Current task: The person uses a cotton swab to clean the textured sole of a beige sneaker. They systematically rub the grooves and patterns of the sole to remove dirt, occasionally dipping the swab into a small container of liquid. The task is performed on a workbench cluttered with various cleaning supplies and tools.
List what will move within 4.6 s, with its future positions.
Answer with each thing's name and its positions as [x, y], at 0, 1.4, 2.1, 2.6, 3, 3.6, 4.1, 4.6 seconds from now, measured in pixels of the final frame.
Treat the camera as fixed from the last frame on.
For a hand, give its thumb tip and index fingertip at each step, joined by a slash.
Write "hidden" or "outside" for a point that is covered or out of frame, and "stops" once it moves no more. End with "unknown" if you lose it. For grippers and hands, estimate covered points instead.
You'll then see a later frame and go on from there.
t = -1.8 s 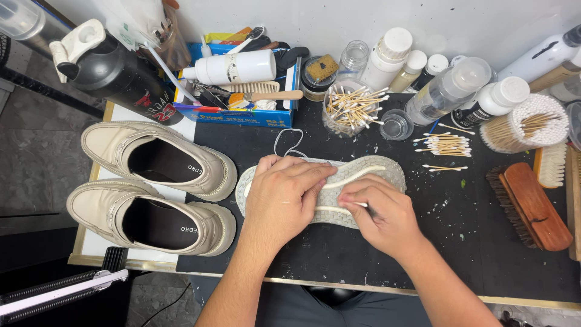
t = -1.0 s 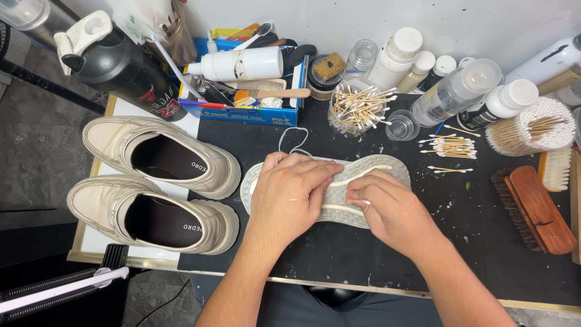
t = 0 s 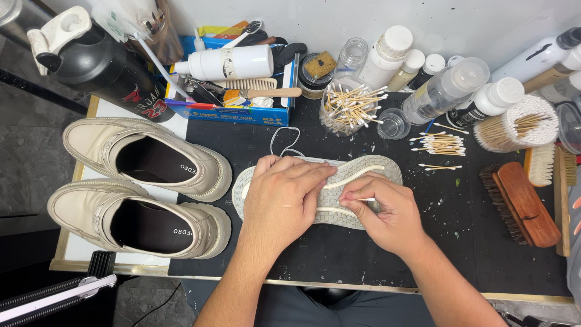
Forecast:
wooden cotton swab: [360, 200] [353, 194] [357, 198] [363, 188] [368, 194] [354, 208] [341, 207] [337, 207]
left hand: [321, 184]/[333, 170] [320, 184]/[332, 172] [322, 184]/[335, 172] [320, 186]/[332, 173] [314, 185]/[319, 173] [308, 189]/[302, 176] [308, 182]/[302, 176] [309, 181]/[304, 175]
right hand: [345, 202]/[351, 201] [341, 195]/[344, 194] [346, 197]/[348, 194] [348, 191]/[351, 185] [362, 198]/[361, 190] [349, 214]/[350, 207] [335, 214]/[338, 205] [335, 214]/[336, 207]

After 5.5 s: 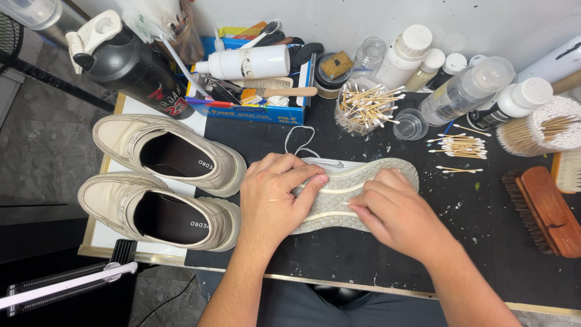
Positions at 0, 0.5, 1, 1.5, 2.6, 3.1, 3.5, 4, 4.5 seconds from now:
wooden cotton swab: [354, 204] [350, 204] [438, 137] [426, 126] [361, 199] [357, 200] [356, 198] [366, 194] [366, 194]
right hand: [353, 213]/[358, 205] [348, 211]/[352, 204] [434, 138]/[437, 136] [422, 128]/[425, 126] [358, 205]/[360, 195] [356, 210]/[358, 202] [353, 207]/[358, 199] [359, 202]/[360, 193] [358, 203]/[360, 196]

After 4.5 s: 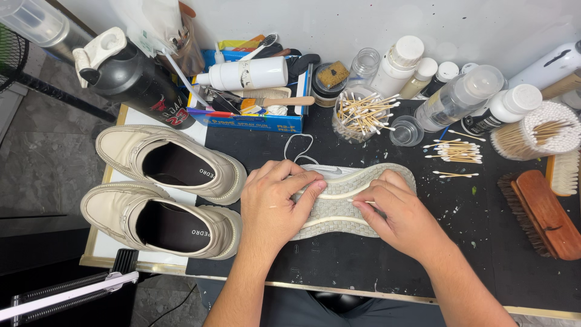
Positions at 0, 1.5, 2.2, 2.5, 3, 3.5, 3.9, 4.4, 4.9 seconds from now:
wooden cotton swab: [363, 202] [348, 202] [346, 205] [346, 208] [349, 204] [342, 205] [337, 203] [337, 208] [341, 205]
right hand: [355, 210]/[357, 203] [345, 211]/[346, 204] [343, 213]/[347, 206] [345, 215]/[346, 208] [343, 212]/[345, 205] [339, 212]/[341, 207] [333, 210]/[336, 204] stops

